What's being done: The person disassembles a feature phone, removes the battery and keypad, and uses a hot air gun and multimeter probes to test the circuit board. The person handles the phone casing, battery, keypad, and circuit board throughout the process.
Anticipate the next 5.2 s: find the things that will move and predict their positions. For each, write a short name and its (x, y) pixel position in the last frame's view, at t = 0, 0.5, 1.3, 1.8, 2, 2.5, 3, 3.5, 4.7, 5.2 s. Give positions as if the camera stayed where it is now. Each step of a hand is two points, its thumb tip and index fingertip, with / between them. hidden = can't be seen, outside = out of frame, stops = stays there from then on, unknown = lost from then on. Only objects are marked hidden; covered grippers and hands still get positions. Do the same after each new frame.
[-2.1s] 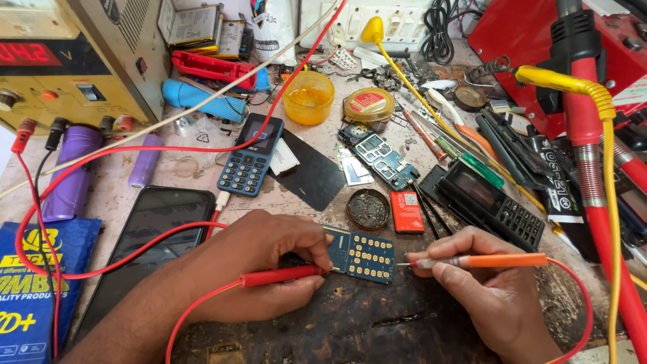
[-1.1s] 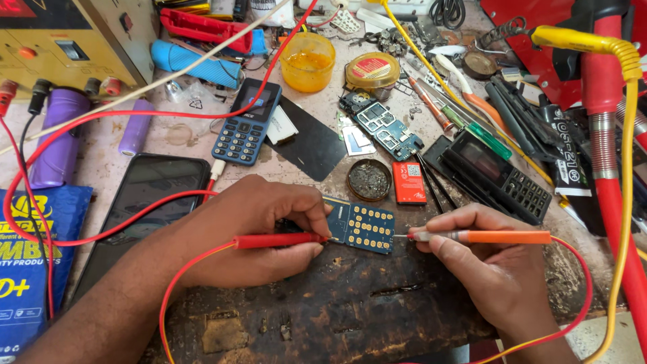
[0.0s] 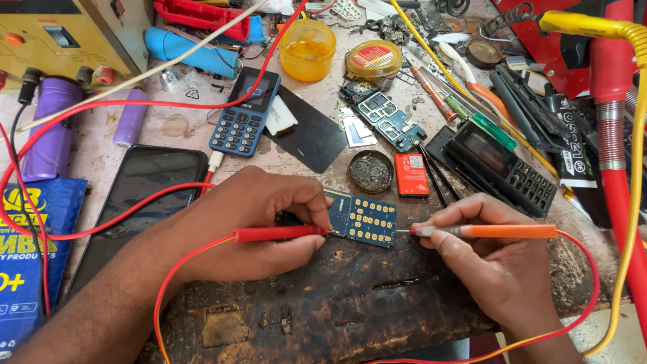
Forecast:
orange test probe with indicator light: (484, 232) (483, 232) (482, 232) (487, 240) stops
right hand: (437, 232)/(438, 221) (436, 234)/(437, 224) (438, 239)/(433, 227) (444, 249)/(444, 237) (446, 243)/(452, 231) (447, 248)/(453, 235) (448, 248)/(452, 235) (449, 253)/(453, 237) (447, 248)/(449, 237) (445, 249)/(448, 238)

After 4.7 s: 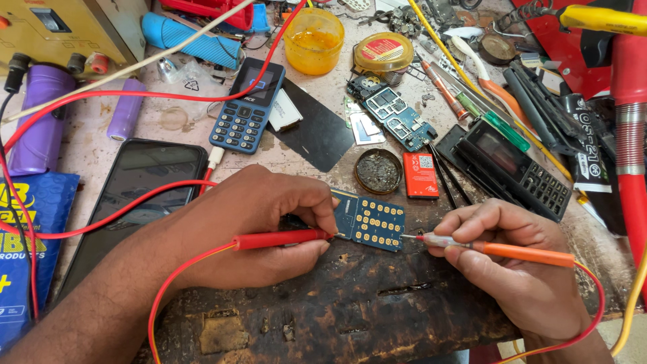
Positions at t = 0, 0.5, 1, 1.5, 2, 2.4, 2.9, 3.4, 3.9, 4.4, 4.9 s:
left hand: (325, 251)/(327, 236) (321, 252)/(323, 237) (322, 251)/(324, 237) (322, 252)/(325, 238) (321, 252)/(326, 237) (326, 255)/(328, 237) (326, 261)/(331, 243) (324, 260)/(333, 248) (325, 264)/(335, 251) (327, 266)/(342, 251) (327, 267)/(334, 254)
right hand: (455, 253)/(459, 242) (454, 253)/(458, 242) (458, 257)/(461, 241) (457, 257)/(459, 243) (458, 256)/(462, 242) (453, 254)/(452, 237) (449, 256)/(441, 235) (447, 257)/(444, 242) stops

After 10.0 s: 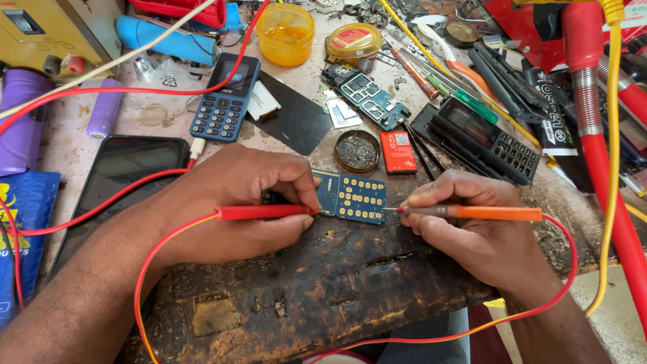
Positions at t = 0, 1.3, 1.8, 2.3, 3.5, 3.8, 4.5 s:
right hand: (418, 223)/(414, 210) (420, 226)/(413, 214) (420, 226)/(415, 212) (421, 220)/(410, 199) (421, 218)/(411, 195) (429, 219)/(420, 203) (424, 225)/(415, 209)

